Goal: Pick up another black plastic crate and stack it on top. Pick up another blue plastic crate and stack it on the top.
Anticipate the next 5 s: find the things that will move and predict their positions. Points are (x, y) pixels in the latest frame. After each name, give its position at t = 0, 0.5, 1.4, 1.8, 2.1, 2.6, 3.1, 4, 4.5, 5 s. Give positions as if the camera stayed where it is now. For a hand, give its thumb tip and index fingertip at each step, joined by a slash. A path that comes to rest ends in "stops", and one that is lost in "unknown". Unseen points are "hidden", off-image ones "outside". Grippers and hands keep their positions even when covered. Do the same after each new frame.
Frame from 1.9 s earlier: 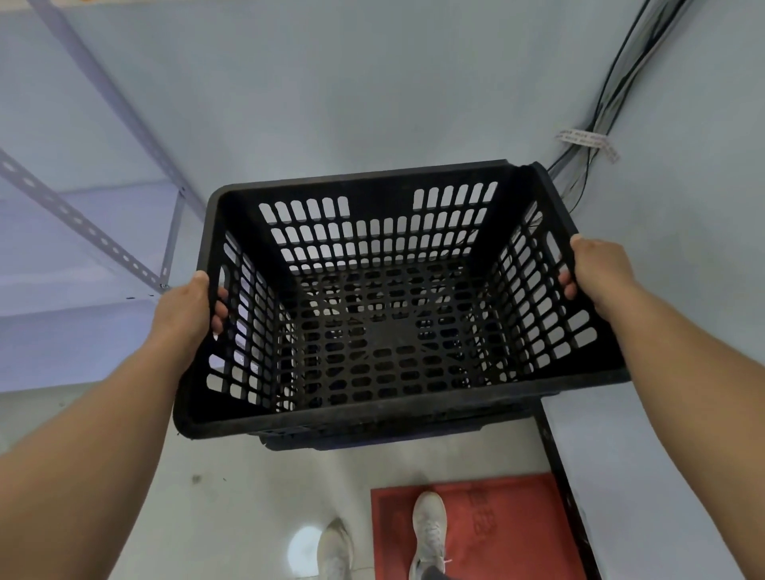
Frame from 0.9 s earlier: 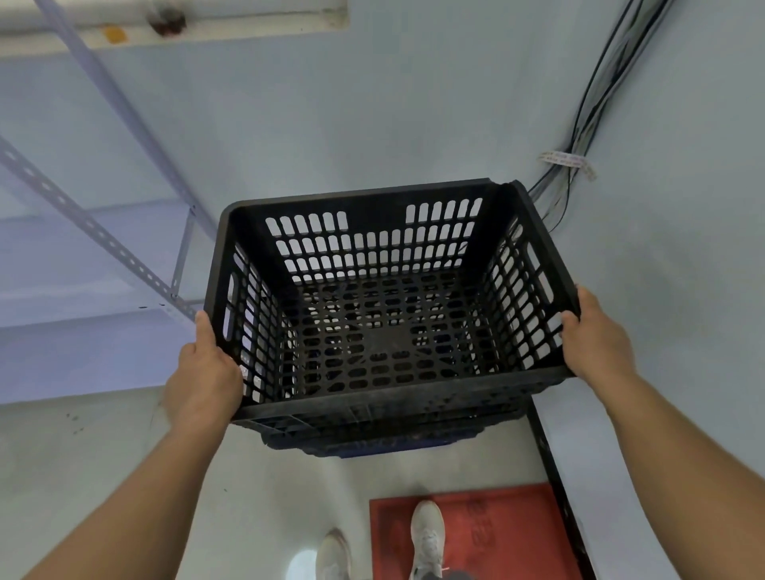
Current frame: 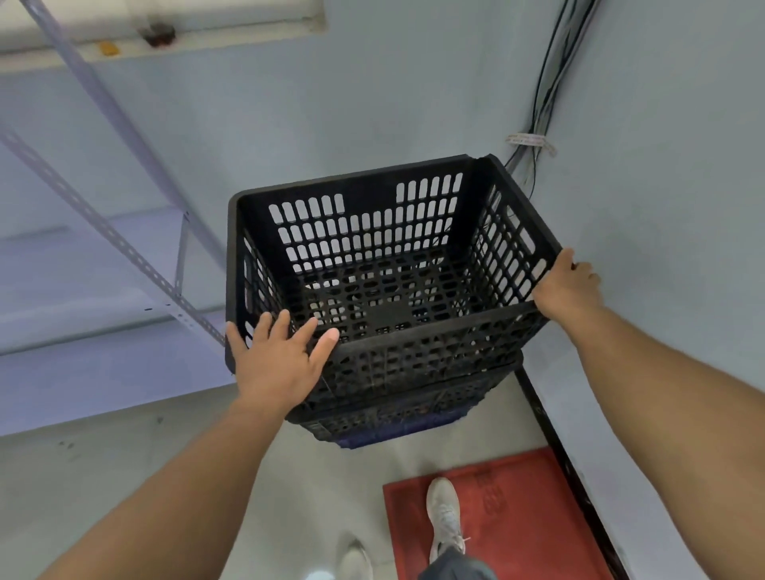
black plastic crate: (385, 291) (399, 282) (399, 282) hidden hidden hidden hidden hidden hidden hidden
left hand: (333, 332)/(314, 313) (422, 381)/(423, 342) unknown
right hand: (547, 277)/(569, 253) (575, 403)/(609, 385) unknown

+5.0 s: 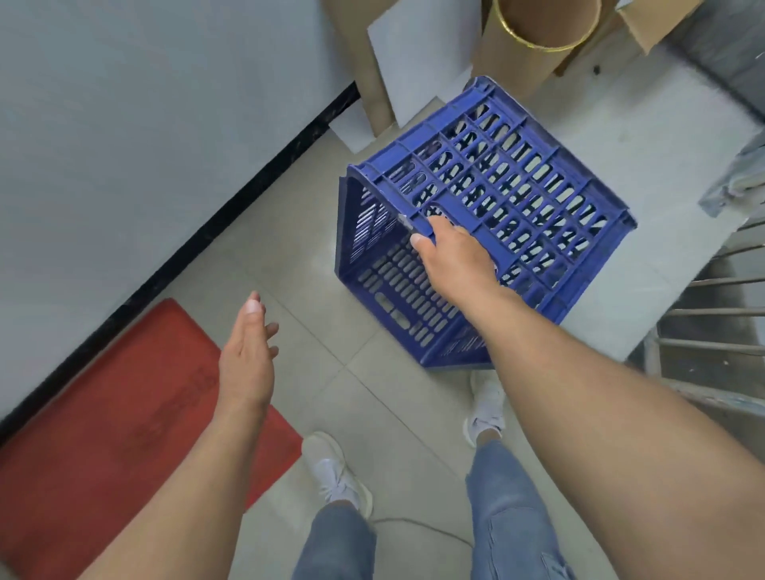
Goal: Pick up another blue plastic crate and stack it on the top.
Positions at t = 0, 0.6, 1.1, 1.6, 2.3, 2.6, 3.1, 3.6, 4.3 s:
blue plastic crate: (472, 227) (373, 268) (388, 290) (307, 345) (139, 466) (145, 460) (150, 458) (110, 481) outside
left hand: (249, 299)/(254, 285) (199, 342)/(201, 335) (254, 328)/(274, 332) (110, 405)/(146, 413) outside outside outside outside outside
right hand: (415, 229)/(429, 215) (375, 183)/(389, 188) (451, 204)/(451, 223) (368, 264)/(370, 266) (134, 409)/(136, 415) (125, 403)/(133, 412) (129, 406)/(128, 416) (55, 420)/(56, 436) outside

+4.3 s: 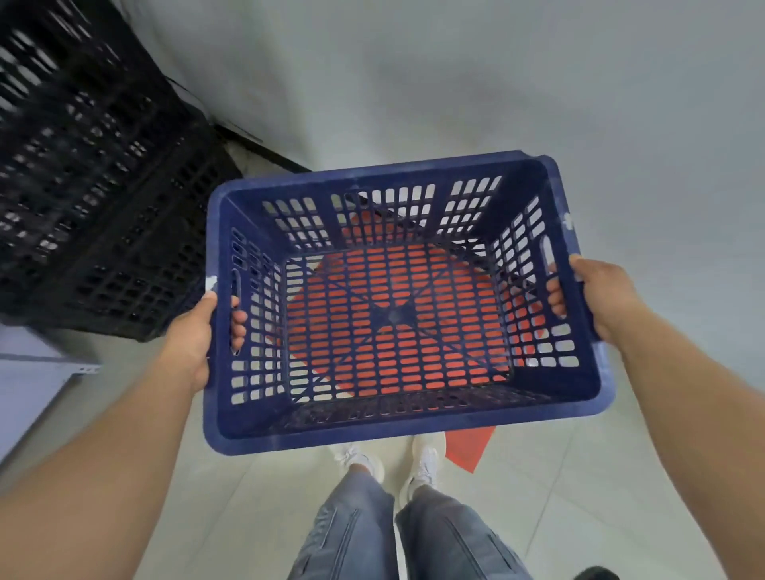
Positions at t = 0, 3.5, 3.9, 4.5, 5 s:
blue plastic crate: (400, 309) outside outside outside outside
right hand: (567, 259)/(547, 277) outside outside outside outside

